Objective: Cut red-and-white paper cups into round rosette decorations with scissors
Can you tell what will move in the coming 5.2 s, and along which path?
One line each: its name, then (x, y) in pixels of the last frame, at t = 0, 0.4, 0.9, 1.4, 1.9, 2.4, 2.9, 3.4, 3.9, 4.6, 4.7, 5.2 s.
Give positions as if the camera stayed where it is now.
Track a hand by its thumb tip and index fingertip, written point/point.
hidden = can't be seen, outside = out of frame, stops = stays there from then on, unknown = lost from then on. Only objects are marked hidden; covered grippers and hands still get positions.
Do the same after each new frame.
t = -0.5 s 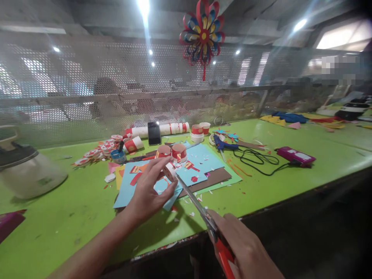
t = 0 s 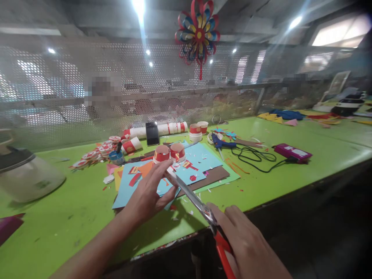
large scissors with red and yellow handles: (211, 219) (213, 216) (215, 216) (211, 214) (212, 214) (212, 217) (213, 221) (215, 217) (213, 217) (216, 225) (214, 221) (214, 221)
right hand: (226, 239)/(206, 206) (228, 233)/(208, 203) (229, 232)/(209, 202) (222, 230)/(205, 202) (222, 228)/(205, 205) unknown

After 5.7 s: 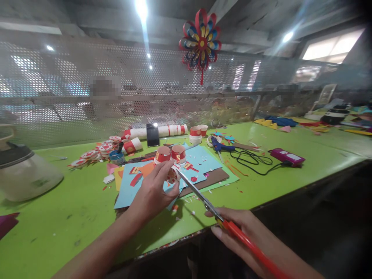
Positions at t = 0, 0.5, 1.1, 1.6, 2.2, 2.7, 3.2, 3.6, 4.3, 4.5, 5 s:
large scissors with red and yellow handles: (219, 217) (227, 200) (204, 169) (200, 180) (228, 176) (235, 196) (229, 185) (231, 180) (192, 156) (191, 151) (186, 152)
round cut-off paper cup bottom: (173, 175) (174, 176) (186, 186) (177, 180) (175, 173) (174, 181) (175, 185) (174, 184) (176, 168) stops
left hand: (173, 181)/(178, 163) (173, 180)/(178, 161) (183, 197)/(190, 177) (179, 189)/(182, 170) (180, 183)/(180, 164) (166, 179)/(182, 170) (169, 173)/(187, 180) (168, 172)/(183, 183) (174, 161)/(186, 164) (178, 158)/(188, 161) (171, 162)/(181, 158)
right hand: (216, 228)/(210, 234) (225, 211)/(219, 209) (194, 183)/(189, 169) (192, 189)/(187, 171) (222, 182)/(216, 170) (234, 201)/(225, 187) (242, 181)/(220, 172) (247, 176)/(223, 170) (183, 170)/(181, 157) (184, 165)/(181, 155) (181, 165)/(175, 158)

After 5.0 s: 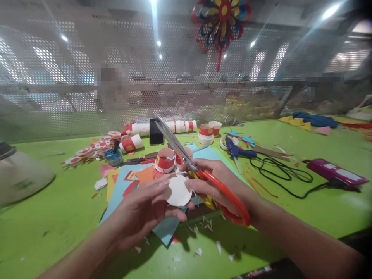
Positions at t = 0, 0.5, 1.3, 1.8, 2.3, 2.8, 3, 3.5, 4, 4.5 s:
large scissors with red and yellow handles: (194, 167) (209, 178) (210, 184) stops
round cut-off paper cup bottom: (178, 190) (158, 179) (154, 181) (155, 183) (155, 183) (153, 184) stops
left hand: (170, 183)/(187, 178) (143, 169)/(162, 167) (141, 169)/(163, 174) (141, 172)/(165, 174) (141, 172)/(165, 175) (137, 172)/(161, 169) (138, 171)/(161, 170) (135, 169)/(160, 169) (136, 166)/(161, 170) (138, 166)/(163, 172)
right hand: (185, 189)/(177, 176) (198, 185)/(197, 180) (207, 190)/(197, 181) (206, 190)/(197, 183) (207, 191)/(197, 182) (213, 185)/(200, 176) stops

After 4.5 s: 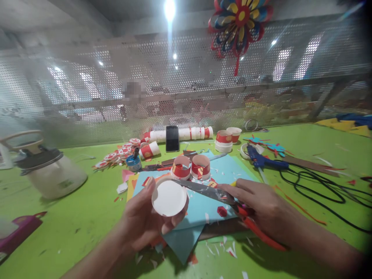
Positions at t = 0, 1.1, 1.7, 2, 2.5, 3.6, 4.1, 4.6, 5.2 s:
large scissors with red and yellow handles: (232, 201) (240, 206) (238, 215) stops
round cut-off paper cup bottom: (170, 197) (163, 181) (168, 184) stops
left hand: (156, 176)/(180, 183) (168, 200)/(170, 167) (172, 202)/(175, 171) (173, 204)/(175, 171) (174, 204)/(176, 172) (172, 204)/(173, 175) (173, 202)/(173, 175) (175, 198)/(174, 174) (175, 198)/(175, 175)
right hand: (235, 200)/(220, 190) (238, 214)/(227, 214) (235, 227)/(227, 234) (234, 224)/(228, 233) (237, 226)/(220, 226) (227, 222)/(230, 234) unknown

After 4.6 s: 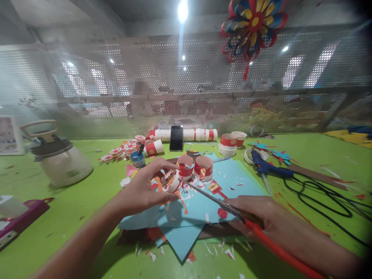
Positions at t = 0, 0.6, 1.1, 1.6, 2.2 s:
large scissors with red and yellow handles: (239, 215) (239, 216) (239, 216) (240, 218) (238, 208)
right hand: (231, 218)/(228, 227) (230, 218)/(231, 231) (231, 219)/(230, 230) (229, 222)/(228, 232) (227, 211)/(230, 220)

